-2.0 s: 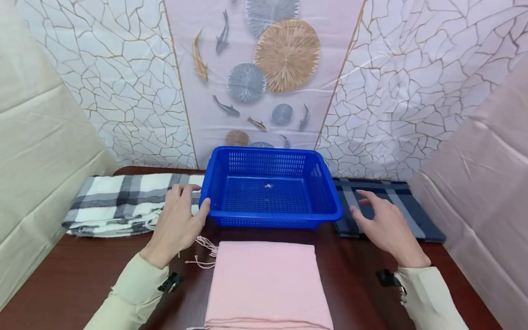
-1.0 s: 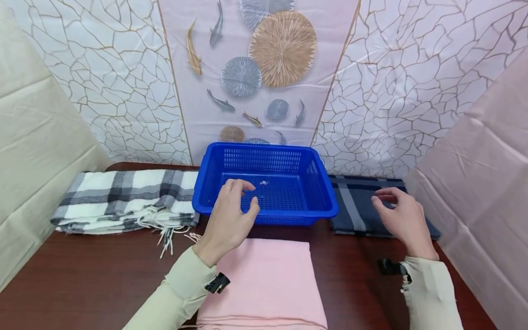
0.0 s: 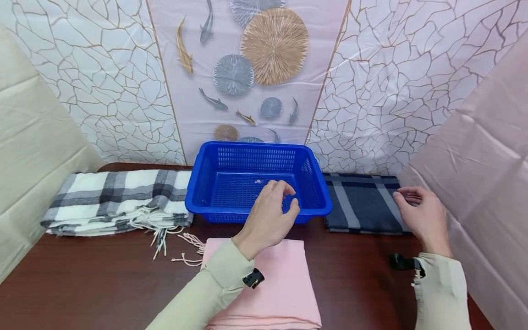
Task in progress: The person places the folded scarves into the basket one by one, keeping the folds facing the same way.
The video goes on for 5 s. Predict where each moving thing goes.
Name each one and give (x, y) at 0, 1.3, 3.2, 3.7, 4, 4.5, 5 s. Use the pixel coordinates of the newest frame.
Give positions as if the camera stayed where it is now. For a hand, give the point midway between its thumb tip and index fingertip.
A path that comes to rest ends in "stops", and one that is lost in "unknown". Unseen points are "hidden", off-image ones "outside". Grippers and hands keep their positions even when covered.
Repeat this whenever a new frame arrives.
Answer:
dark navy plaid scarf: (366, 203) (366, 203) (371, 204) (374, 208) (376, 208) (385, 208) (397, 207)
left hand: (301, 197) (354, 209) unknown
right hand: (399, 190) (420, 208) (422, 223) (417, 225) (422, 215) (418, 203) (429, 198)

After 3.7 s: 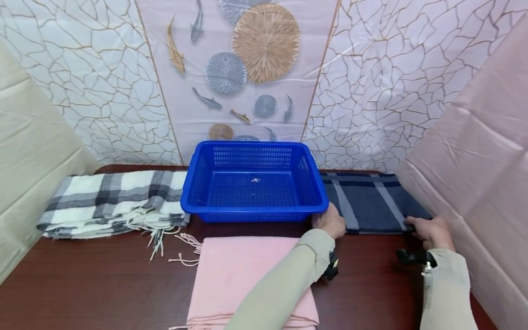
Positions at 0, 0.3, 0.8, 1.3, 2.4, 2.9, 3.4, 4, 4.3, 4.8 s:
dark navy plaid scarf: (370, 204) (372, 204) (379, 203) (390, 202) (400, 189) (394, 178) (370, 174) (323, 166) (296, 162) (264, 166)
right hand: (415, 220) (419, 210) (414, 198) (425, 192) unknown

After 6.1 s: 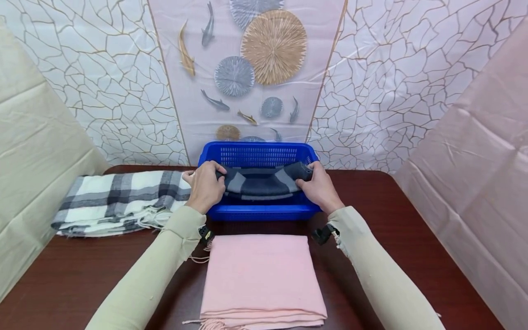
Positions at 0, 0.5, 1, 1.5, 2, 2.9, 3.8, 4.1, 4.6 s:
left hand: (230, 173) (226, 186) (241, 194) (260, 198) (262, 197) (241, 215) (221, 253) (223, 261) (220, 271)
right hand: (306, 175) (309, 181) (297, 199) (276, 195) (272, 197) (295, 213) (310, 258) (312, 261) (310, 267)

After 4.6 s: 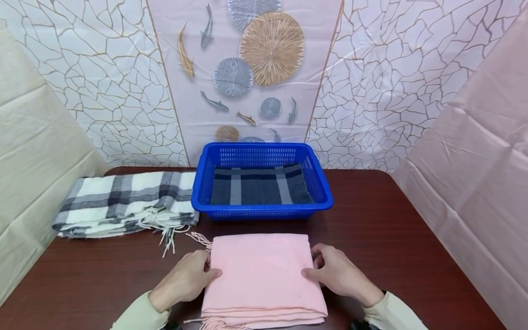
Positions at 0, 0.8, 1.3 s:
left hand: (220, 270) (221, 258) unknown
right hand: (310, 265) (313, 252) unknown

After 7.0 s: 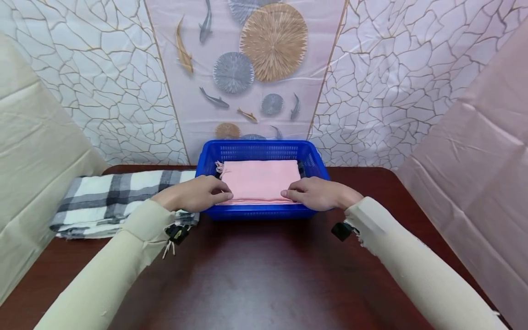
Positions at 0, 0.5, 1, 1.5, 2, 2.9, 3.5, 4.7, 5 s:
left hand: (238, 196) (219, 189) (179, 176) (153, 174) (136, 175) (87, 201) (86, 206) (74, 198) (71, 190)
right hand: (287, 194) (284, 192) (262, 195) (233, 204) (207, 210) (180, 210) (179, 210) (169, 207) (164, 206)

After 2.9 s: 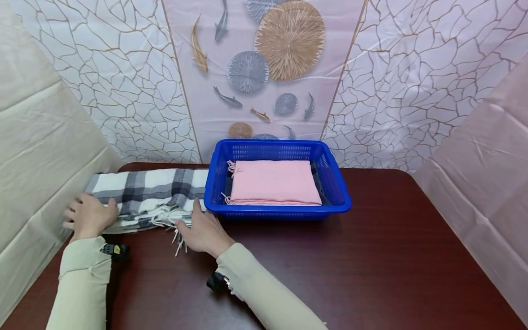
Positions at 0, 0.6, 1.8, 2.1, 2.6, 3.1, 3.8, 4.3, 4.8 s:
white and gray plaid scarf: (145, 197) (146, 198) (144, 198) (143, 198) (143, 189) (146, 182) (193, 174) (200, 165) (220, 161)
left hand: (104, 197) (103, 202) (92, 195) (89, 187) (80, 176) (80, 169) (110, 154) (140, 144) (180, 140)
right hand: (193, 209) (192, 208) (182, 206) (178, 204) (175, 196) (181, 185) (218, 175) (245, 165) (281, 158)

